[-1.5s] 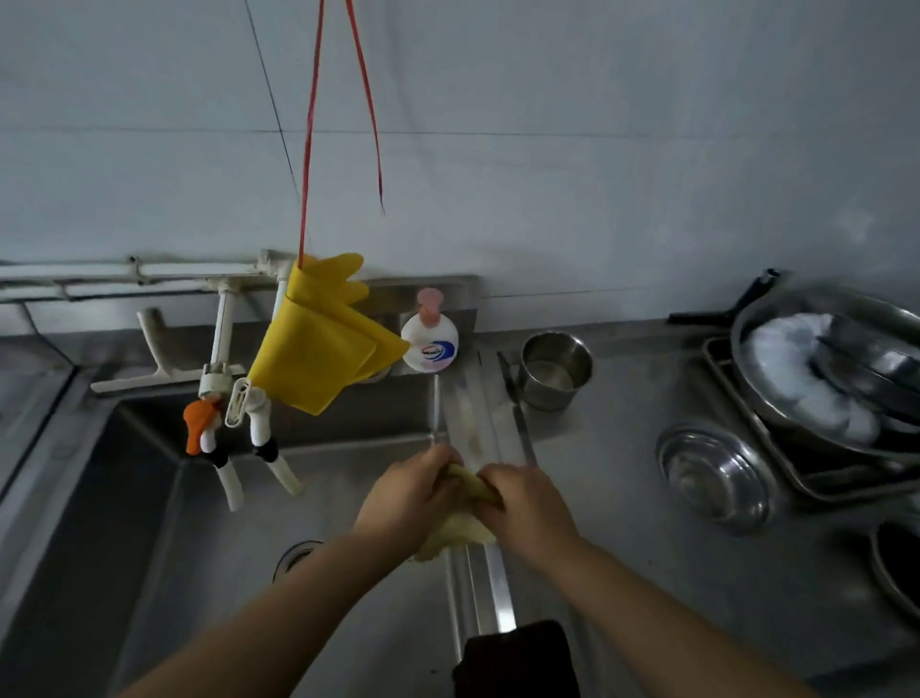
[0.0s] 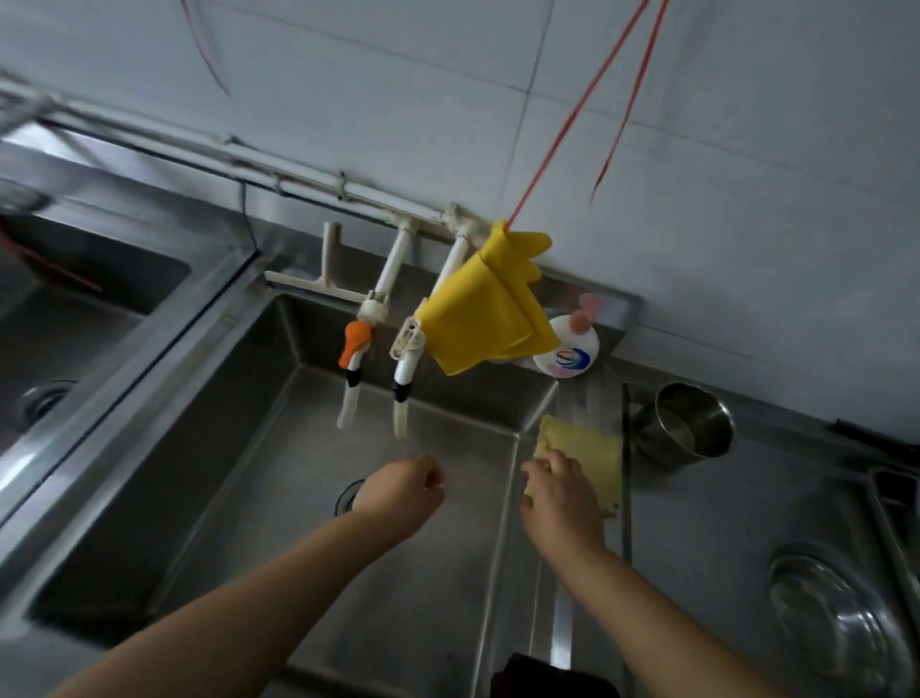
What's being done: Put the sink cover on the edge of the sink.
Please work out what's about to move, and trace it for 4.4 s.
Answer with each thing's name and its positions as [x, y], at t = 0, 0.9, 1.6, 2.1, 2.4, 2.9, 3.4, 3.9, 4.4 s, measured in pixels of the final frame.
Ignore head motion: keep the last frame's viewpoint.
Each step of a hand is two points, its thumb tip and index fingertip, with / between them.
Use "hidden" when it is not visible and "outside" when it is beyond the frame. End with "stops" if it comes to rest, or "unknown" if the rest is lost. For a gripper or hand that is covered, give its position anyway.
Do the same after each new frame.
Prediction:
brownish round metal sink cover: hidden hidden hidden outside outside [21, 200] [42, 206] stops
left hand: [440, 482]/[439, 474] outside outside outside outside outside/[3, 196] outside outside outside
right hand: [529, 517]/[525, 487] outside outside outside outside outside outside outside outside

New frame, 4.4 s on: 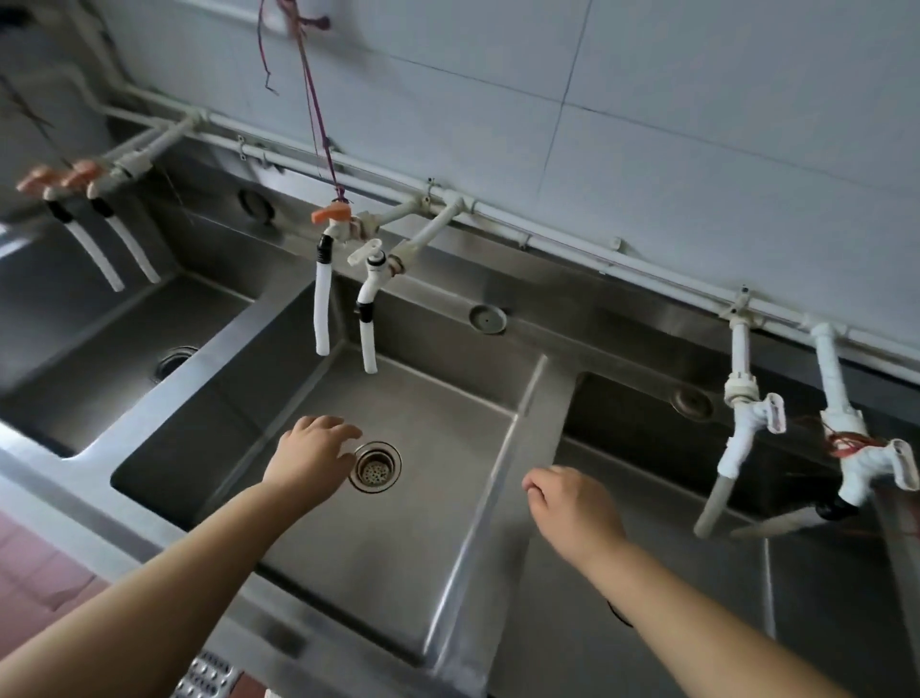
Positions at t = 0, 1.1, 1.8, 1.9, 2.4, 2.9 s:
gray round metal sink cover: [489, 318] [489, 318] [458, 307] [454, 306] [441, 299] [441, 299]
left hand: [356, 449]/[363, 425] [291, 357]/[312, 341] [278, 388]/[298, 363] [282, 377]/[301, 357] [241, 344]/[257, 340] [122, 317]/[144, 298]
right hand: [537, 481]/[525, 487] [467, 333]/[491, 318] [436, 314]/[467, 294] [437, 319]/[469, 298] [364, 386]/[369, 378] [230, 304]/[232, 300]

